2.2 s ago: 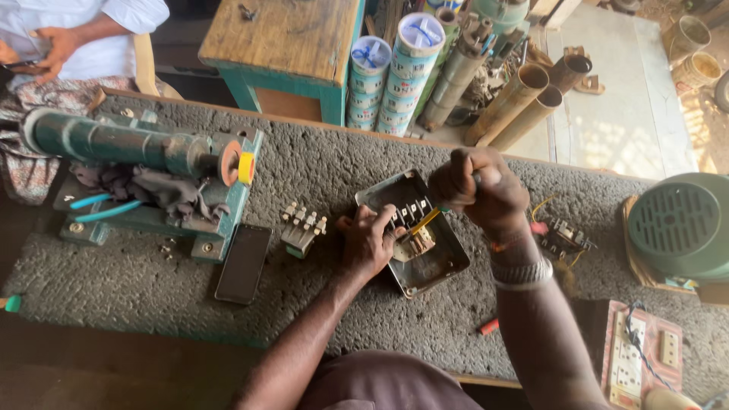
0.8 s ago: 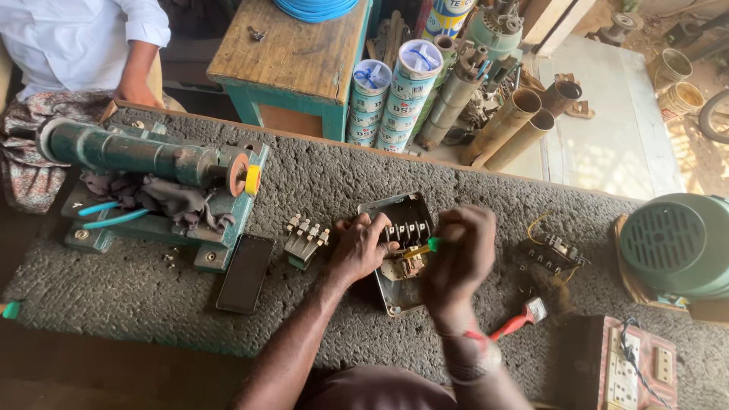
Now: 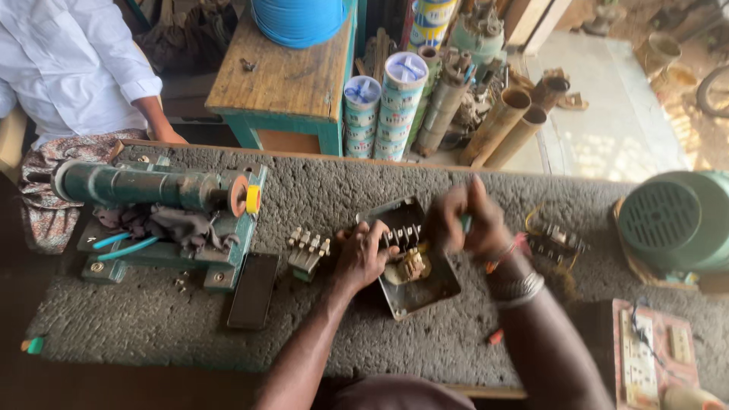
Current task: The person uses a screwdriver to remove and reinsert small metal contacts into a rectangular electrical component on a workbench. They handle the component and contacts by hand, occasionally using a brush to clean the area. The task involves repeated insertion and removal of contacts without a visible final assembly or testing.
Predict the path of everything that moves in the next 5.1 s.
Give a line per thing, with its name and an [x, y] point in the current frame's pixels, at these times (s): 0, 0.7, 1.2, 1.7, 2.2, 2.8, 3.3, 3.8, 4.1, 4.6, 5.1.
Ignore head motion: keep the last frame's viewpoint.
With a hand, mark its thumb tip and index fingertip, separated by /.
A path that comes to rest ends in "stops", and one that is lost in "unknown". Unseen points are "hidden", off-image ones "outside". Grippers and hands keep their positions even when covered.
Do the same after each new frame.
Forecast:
green-handled screwdriver with yellow shaft: [447, 232] [414, 227] [433, 212] [474, 249] [508, 291] [474, 302] stops
rectangular contactor block with metal base: [403, 253] [404, 252] [409, 254] [406, 252] [406, 239] [388, 235] [360, 289] [352, 293] [356, 295] [373, 294] [386, 267]
left hand: [400, 248]/[386, 235] [397, 241]/[383, 231] [397, 241]/[381, 232] [398, 241]/[392, 225] [395, 229]/[387, 215] [367, 229]/[360, 215] [342, 285]/[331, 265] [331, 291]/[325, 271] [337, 293]/[328, 273] [358, 291]/[347, 269] [376, 265]/[362, 245]
right hand: [480, 175]/[452, 232] [443, 178]/[428, 198] [500, 156]/[464, 184] [589, 230]/[548, 241] [502, 221]/[506, 225] [459, 248]/[465, 236] [417, 235]/[405, 228] [458, 217]/[456, 213] [488, 233]/[482, 230] [479, 266]/[468, 262] [466, 273]/[463, 275]

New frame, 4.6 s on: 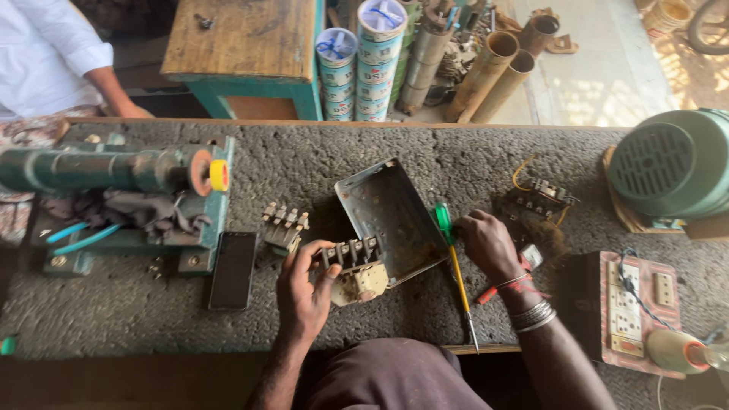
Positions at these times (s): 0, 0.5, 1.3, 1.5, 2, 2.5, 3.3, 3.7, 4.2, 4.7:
rectangular contactor block with metal base: [355, 269] [368, 239] [383, 201] [386, 197] [394, 199] [370, 196] [323, 231] [327, 238] [329, 238] [335, 247]
open dark metal box: [392, 223] [392, 223] [392, 223] [392, 223] [392, 223] [392, 223] [392, 223] [392, 223] [391, 224] [437, 208]
left hand: [339, 267]/[327, 245] [357, 239]/[342, 219] [383, 214]/[360, 197] [384, 215]/[360, 200] [398, 232]/[381, 227] [373, 227]/[354, 227] [328, 262]/[304, 261] [333, 270]/[307, 265] [332, 268]/[306, 262] [335, 274]/[309, 271]
right hand: [466, 230]/[454, 227] [451, 240]/[449, 242] [382, 236]/[388, 243] [389, 239]/[389, 234] [399, 214]/[382, 209] [397, 214]/[382, 213] [585, 209]/[583, 205] [599, 215]/[599, 216] [432, 237]/[443, 212] [470, 220]/[481, 212]

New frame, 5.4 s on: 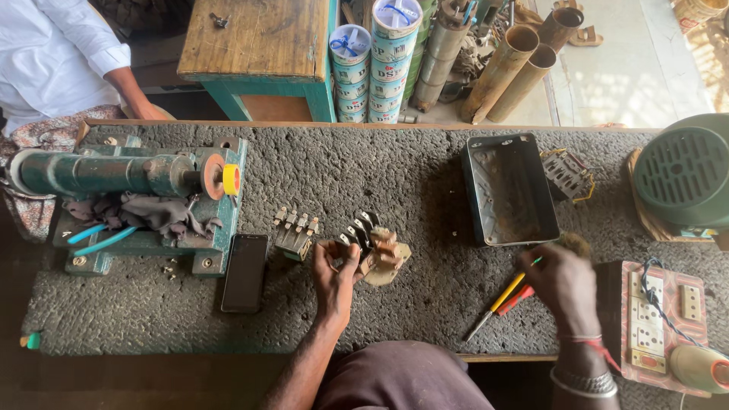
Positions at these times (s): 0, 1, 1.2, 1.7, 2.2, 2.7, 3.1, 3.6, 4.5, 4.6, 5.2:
green-handled screwdriver with yellow shaft: [509, 290] [529, 304] [550, 299] [624, 297] [454, 281] [521, 267] [498, 256] [451, 264] [433, 272] stops
rectangular contactor block with metal base: [374, 246] [384, 240] [385, 242] [402, 249] [391, 252] [394, 253] [394, 253] [399, 249] stops
red-handled paintbrush: [524, 294] [524, 294] [524, 294] [524, 294] [524, 294] [524, 294] [524, 294] [524, 294] [510, 233] [420, 220] [414, 211]
left hand: [353, 246]/[344, 250] [369, 228]/[359, 224] [375, 223]/[364, 227] [403, 274]/[389, 241] [388, 241]/[387, 219] [390, 202]/[383, 214] [391, 224]/[395, 220] [413, 277]/[391, 217] [417, 272]/[379, 227] [420, 279]/[387, 220] [419, 283]/[351, 211]
right hand: [520, 258]/[532, 258] [540, 271]/[546, 263] [560, 275]/[584, 255] [589, 241]/[653, 217] [509, 228]/[643, 218] [528, 232]/[677, 230] [500, 222]/[635, 220] [440, 231]/[444, 204] [472, 231]/[481, 214] [401, 217]/[413, 222] [412, 212]/[417, 208]

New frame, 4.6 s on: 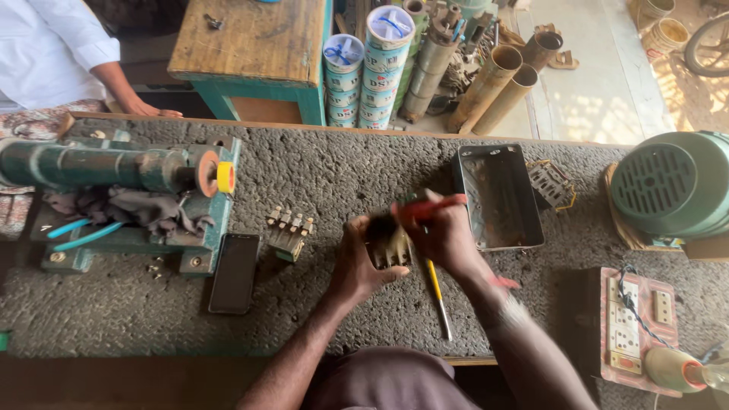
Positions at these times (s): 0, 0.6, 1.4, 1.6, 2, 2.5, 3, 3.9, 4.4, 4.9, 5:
green-handled screwdriver with yellow shaft: [432, 271] [432, 271] [432, 271] [432, 271] [432, 271] [432, 271] [432, 271] [433, 270] [502, 210] [439, 209] [433, 208]
rectangular contactor block with metal base: [388, 247] [387, 244] [369, 246] [382, 250] [384, 253] [384, 250] [383, 248] [383, 252] [389, 254] stops
red-handled paintbrush: [419, 213] [414, 204] [396, 254] [431, 235] [429, 243] [457, 202] [445, 181] [559, 242] stops
left hand: [413, 275]/[381, 218] [411, 279]/[347, 208] [405, 269]/[373, 230] [403, 274]/[364, 226] [403, 275]/[365, 221] [402, 276]/[365, 225] [401, 275]/[368, 227] [402, 281]/[370, 226] [416, 228]/[430, 207] [404, 227]/[416, 216] [402, 227]/[415, 218]
right hand: [398, 213]/[409, 217] [408, 208]/[414, 204] [401, 268]/[400, 261] [412, 234]/[424, 233] [423, 246]/[420, 243] [444, 202]/[464, 203] [436, 191]/[438, 176] [410, 231]/[423, 212] [468, 182]/[563, 115] [431, 195]/[486, 142] [428, 196]/[481, 143]

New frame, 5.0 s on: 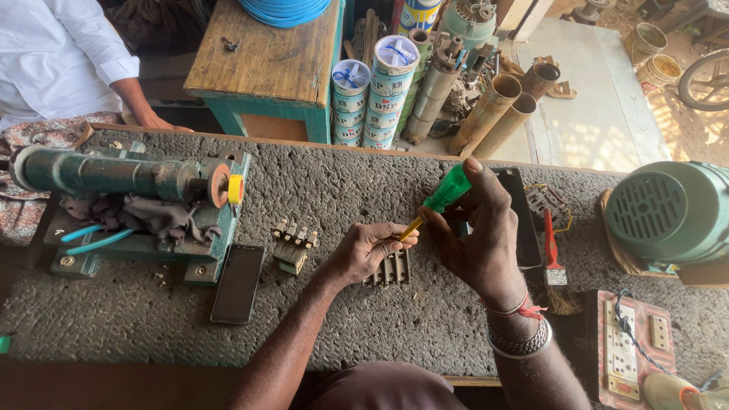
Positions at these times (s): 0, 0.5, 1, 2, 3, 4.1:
green-handled screwdriver with yellow shaft: [425, 215] [402, 220] [391, 189] [299, 185] [423, 215] [406, 201]
left hand: [401, 241]/[414, 233] [398, 247]/[407, 244] [398, 242]/[408, 238] [402, 243]/[415, 229] [415, 232]/[412, 213] [409, 244]/[408, 236]
right hand: [425, 211]/[474, 163] [412, 228]/[449, 175] [415, 209]/[452, 177] [443, 196]/[444, 212] [404, 228]/[400, 202] [405, 220]/[406, 204]

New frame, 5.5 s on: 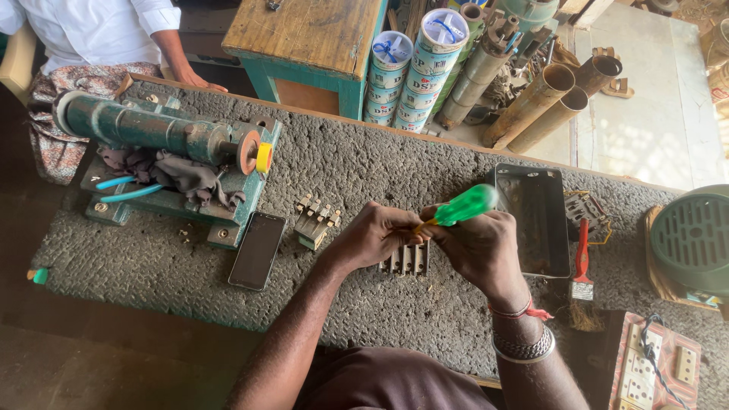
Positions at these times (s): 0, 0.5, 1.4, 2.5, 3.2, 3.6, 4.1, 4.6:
green-handled screwdriver with yellow shaft: [434, 222] [424, 212] [425, 203] [417, 214] [415, 218] [413, 218] [402, 223] [394, 229]
left hand: [422, 240]/[426, 233] [414, 258]/[401, 219] [418, 225]/[418, 223] [420, 228]/[410, 221] [411, 237]/[411, 227] [402, 236]/[402, 229] [396, 247]/[391, 220] [395, 235]/[402, 232]
right hand: [423, 229]/[427, 215] [466, 198]/[460, 179] [471, 153]/[437, 198] [410, 224]/[409, 204] [407, 228]/[404, 205] [408, 226]/[399, 202] [402, 232]/[394, 214] [425, 237]/[445, 166]

